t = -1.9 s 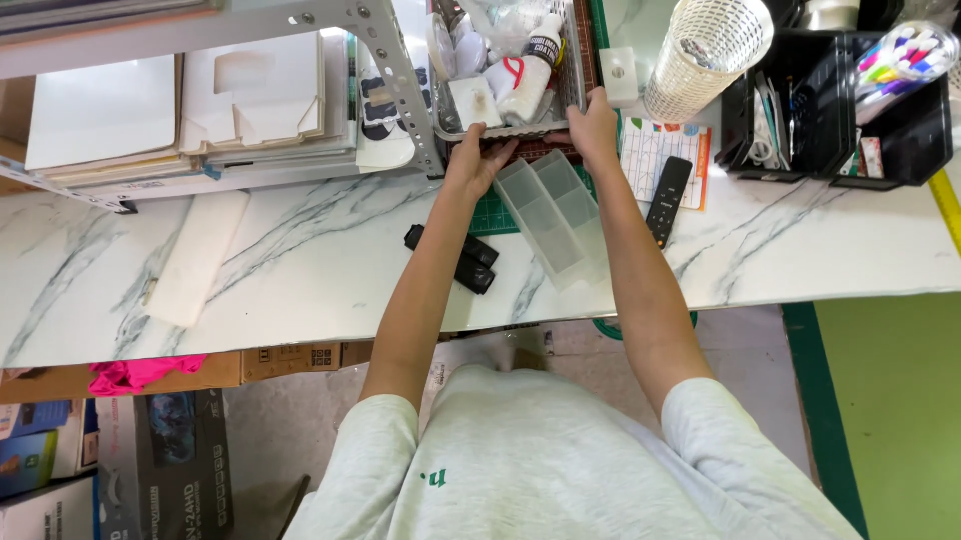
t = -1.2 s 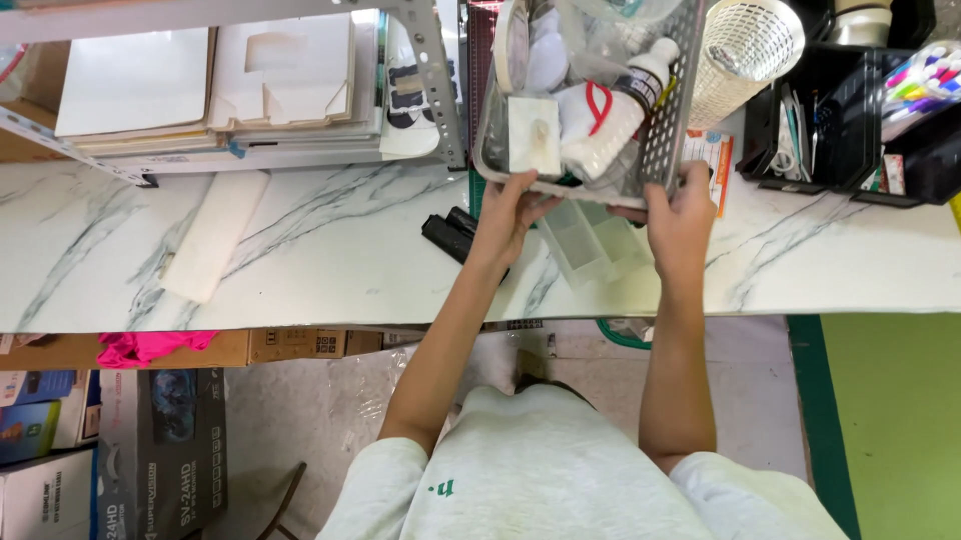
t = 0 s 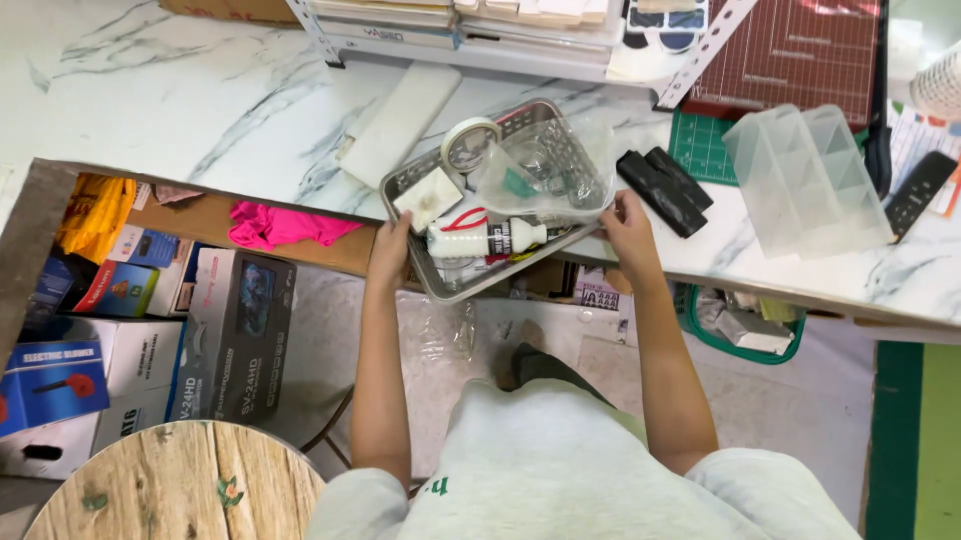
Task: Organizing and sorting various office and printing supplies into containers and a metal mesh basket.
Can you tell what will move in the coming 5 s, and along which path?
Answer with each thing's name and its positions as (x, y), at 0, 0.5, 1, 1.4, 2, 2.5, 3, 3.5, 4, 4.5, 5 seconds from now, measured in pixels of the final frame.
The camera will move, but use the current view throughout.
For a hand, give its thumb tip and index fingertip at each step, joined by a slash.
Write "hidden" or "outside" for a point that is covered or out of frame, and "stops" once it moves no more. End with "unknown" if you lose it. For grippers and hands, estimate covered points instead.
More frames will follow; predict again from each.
grey perforated basket: (495, 202) (494, 165) (482, 168) stops
clear plastic bag: (547, 168) (557, 155) (553, 155) (646, 189) (820, 175) (833, 90) stops
roll of white tape: (470, 145) (470, 145) (470, 145) (470, 145) (470, 145) (470, 145) (524, 109) (582, 82) (605, 153) (609, 160) (609, 160)
white bottle with black label: (483, 239) (483, 239) (483, 239) (483, 239) (483, 239) (483, 239) (483, 239) (483, 239) (483, 239) (442, 191) (556, 156)
left hand: (406, 212)/(415, 215) (437, 152)/(424, 99) (566, 168)/(537, 78) (588, 129)/(583, 75) (762, 131)/(756, 72) (715, 152)/(716, 128) (504, 153)/(492, 107) (450, 141)/(441, 102) (455, 151)/(449, 114) (469, 216)/(496, 197) (551, 174)/(554, 110)
right hand: (602, 209)/(602, 202) (585, 193)/(610, 150) (540, 246)/(566, 125) (692, 225)/(724, 168) (848, 256)/(944, 220) (797, 159)/(845, 131) (536, 171)/(535, 138) (595, 104)/(615, 93) (600, 160)/(615, 161) (601, 177)/(641, 155) (525, 195)/(563, 140)

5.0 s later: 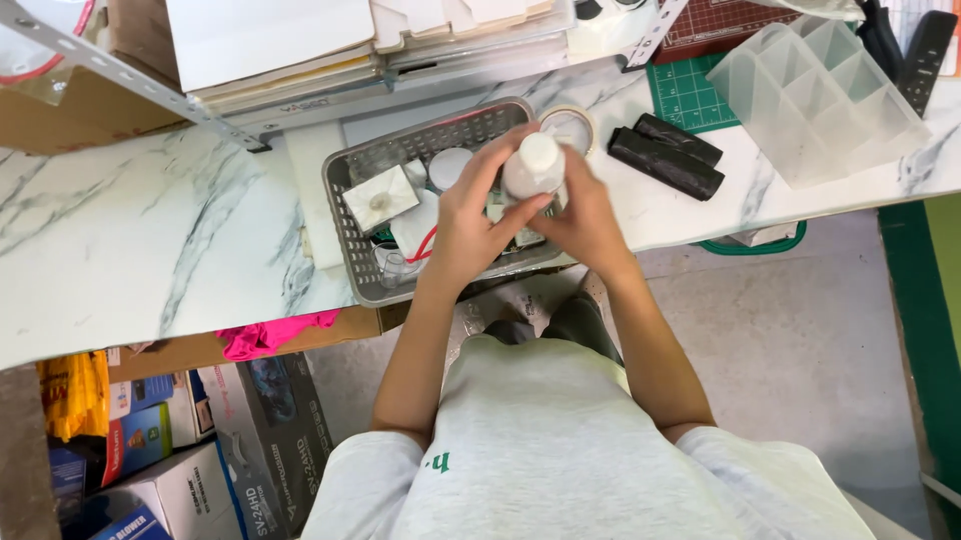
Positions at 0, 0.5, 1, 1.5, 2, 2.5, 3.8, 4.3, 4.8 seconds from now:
white bottle with black label: (533, 168) (643, 68) (630, 52) stops
stained white square pad: (380, 198) (380, 198) (388, 187) (443, 194) (608, 190) (596, 191) stops
white pouch with red trim: (417, 229) (417, 229) (417, 229) (417, 229) (475, 214) (526, 194) (649, 127) stops
blue cord bunched with white tube: hidden hidden hidden (393, 186) (393, 186) (393, 186) (402, 202) (407, 184) (541, 138)
handful of round white badges: (452, 168) (452, 168) (452, 168) (452, 168) (452, 168) (452, 168) (458, 158) (467, 142) (616, 121)
left hand: (549, 200)/(525, 133) (552, 186)/(550, 159) (420, 208)/(394, 161) (450, 221)/(425, 163) (472, 214)/(463, 167) (516, 180)/(510, 168) (402, 215)/(375, 181) (403, 193)/(381, 169) (539, 147)/(520, 117)
right hand: (515, 219)/(531, 147) (607, 90)/(661, 52) (547, 142)/(602, 76) (439, 192)/(438, 155) (617, 169)/(607, 140) (536, 192)/(541, 159) (440, 171)/(421, 157) (463, 148)/(469, 127) (620, 117)/(645, 89)

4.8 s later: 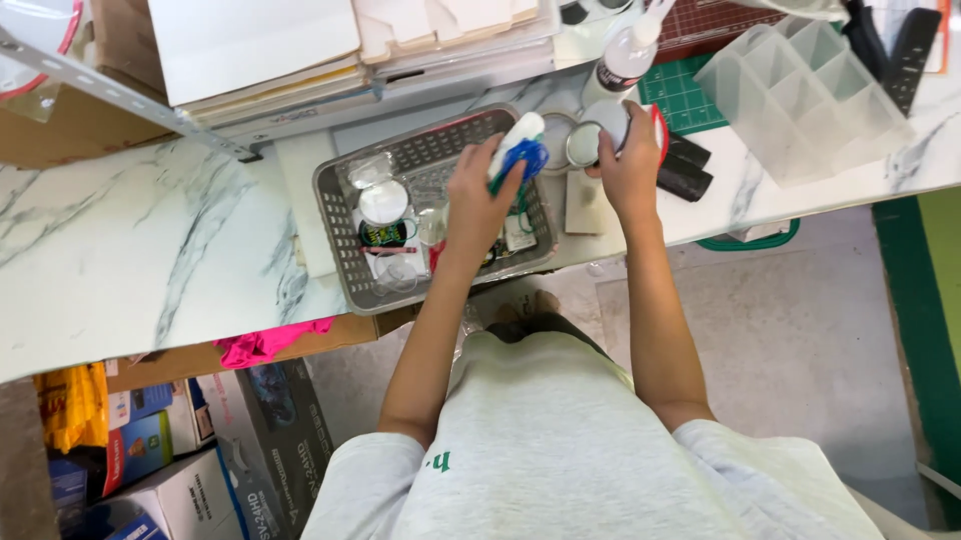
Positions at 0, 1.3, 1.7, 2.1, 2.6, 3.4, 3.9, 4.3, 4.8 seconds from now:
grey perforated basket: (432, 208) (432, 208) (432, 208) (432, 208) (432, 208) (432, 208) (431, 205) (361, 233) (352, 220)
blue cord bunched with white tube: (522, 154) (558, 166) stops
white USB charger: hidden hidden hidden (487, 164) (629, 128) (661, 95) stops
green cord bunched with white disc: hidden hidden (448, 199) (453, 167) (569, 115) (583, 134) (539, 130) stops
bunch of metal discs, plug and red cord: hidden (474, 175) (474, 175) (474, 175) (474, 175) (474, 175) (474, 175) (474, 175) (379, 200)
left hand: (520, 165)/(500, 137) (457, 240)/(434, 194) (452, 226)/(440, 199) (461, 179)/(449, 160) (587, 119)/(571, 87) (568, 162)/(569, 117) (483, 174)/(470, 154) (378, 223)/(340, 206) (377, 235)/(345, 192)
right hand: (600, 132)/(623, 104) (489, 237)/(438, 188) (473, 198)/(448, 185) (477, 176)/(476, 153) (613, 138)/(627, 111) (628, 147)/(625, 127) (529, 191)/(522, 162) (447, 218)/(439, 189) (385, 216)/(371, 161)

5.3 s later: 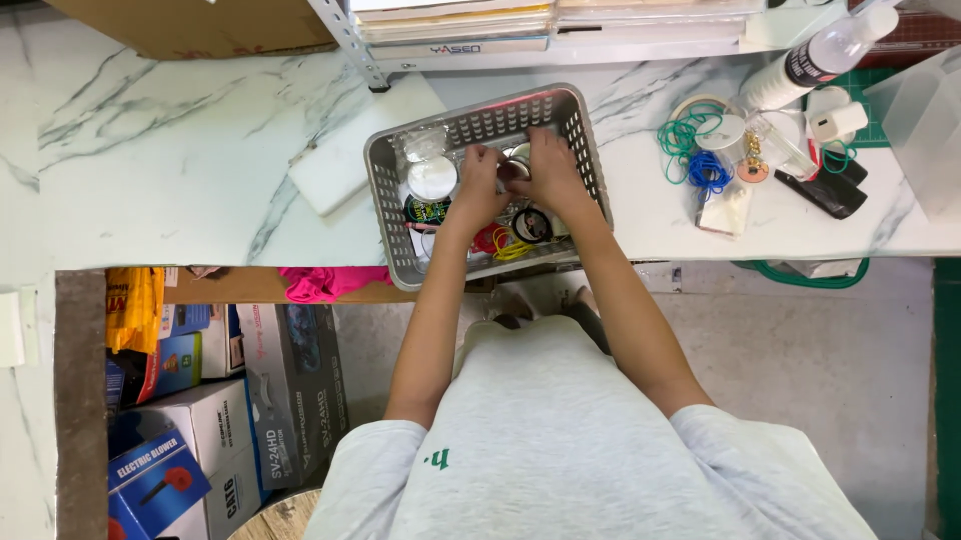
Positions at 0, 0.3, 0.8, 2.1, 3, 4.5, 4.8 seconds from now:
bunch of metal discs, plug and red cord: (514, 168) (511, 180) (517, 186) (527, 209) (538, 213) (707, 167) (696, 156)
left hand: (512, 191)/(503, 157) (506, 211)/(493, 151) (480, 227)/(487, 181) (530, 246)/(509, 204) (502, 255)/(486, 215) (582, 178)/(575, 153) (514, 242)/(513, 202)
right hand: (514, 188)/(529, 129) (514, 204)/(513, 159) (524, 201)/(515, 167) (566, 237)/(515, 176) (553, 230)/(520, 181) (660, 170)/(673, 147) (562, 248)/(537, 217)

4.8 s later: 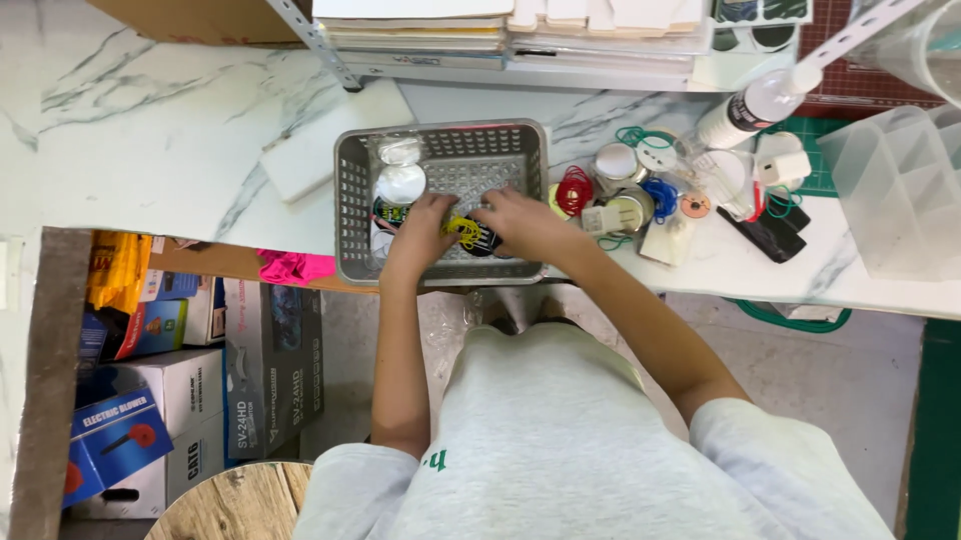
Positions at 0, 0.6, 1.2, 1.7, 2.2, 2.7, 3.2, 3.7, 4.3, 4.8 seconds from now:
grey perforated basket: (441, 202) (441, 202) (441, 202) (441, 202) (441, 202) (441, 202) (441, 202) (441, 202) (457, 180) (455, 177)
yellow cord bunched with black badge: (470, 234) (483, 235) (476, 219) (558, 157) (567, 168) (577, 179) stops
colorful round GAMER badge: hidden hidden (479, 227) (479, 227) (479, 227) (486, 240) (656, 187) (636, 184) stops
left hand: (455, 239)/(456, 198) (458, 257)/(455, 225) (460, 228)/(463, 203) (437, 182)/(432, 162) (435, 169)/(433, 165) (495, 168)/(488, 161) (610, 188)/(607, 181) (408, 166)/(392, 136) (357, 181)/(361, 171) (353, 179)/(359, 169)
right hand: (497, 251)/(473, 216) (494, 229)/(473, 211) (484, 229)/(470, 208) (562, 173)/(572, 159) (524, 190)/(526, 167) (490, 227)/(479, 211) (665, 184)/(676, 162) (449, 177)/(429, 129) (426, 217)/(383, 152) (407, 228)/(375, 152)

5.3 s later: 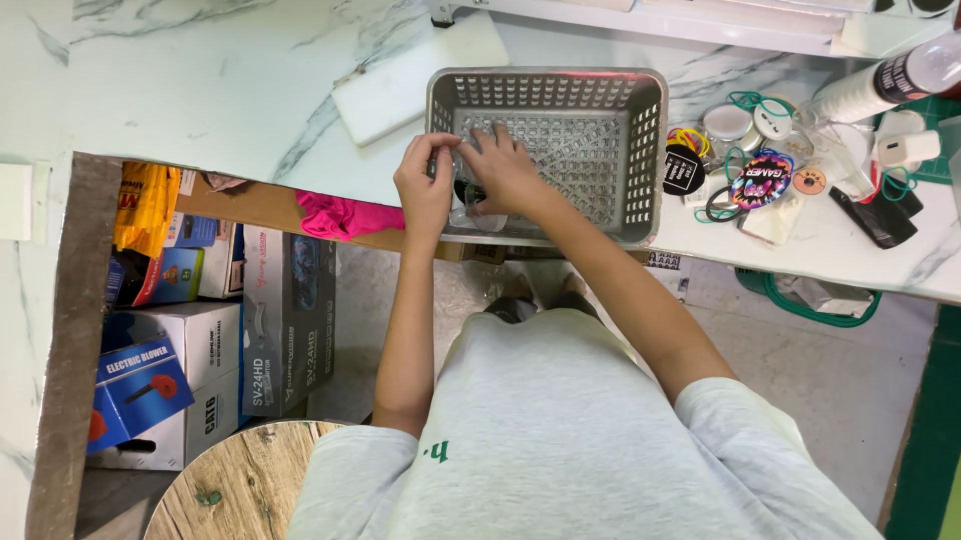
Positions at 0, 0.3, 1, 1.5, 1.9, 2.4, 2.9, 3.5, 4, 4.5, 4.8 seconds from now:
grey perforated basket: (545, 156) (546, 159) (549, 163) (542, 157) (509, 149) (458, 106) (494, 111) (858, 253) outside (741, 243) (559, 190)
bunch of badges, paper and clear plastic: (475, 192) (478, 192) (491, 191) (704, 115) (694, 125) hidden hidden (603, 120) (603, 120) hidden hidden
left hand: (442, 149)/(451, 140) (445, 148)/(453, 140) (447, 150)/(454, 143) (438, 160)/(407, 129) (400, 160)/(391, 132) (355, 174)/(337, 138) (385, 176)/(358, 115) (751, 325)/(800, 350) (863, 417)/(921, 465) (620, 258)/(601, 189) (393, 169)/(414, 152)
right hand: (477, 217)/(459, 141) (478, 217)/(462, 145) (500, 195)/(476, 145) (716, 126)/(755, 66) (695, 131)/(746, 77) (589, 131)/(607, 82) (664, 138)/(666, 111) (913, 275)/(926, 253) outside (825, 268)/(823, 252) (674, 221)/(691, 202)

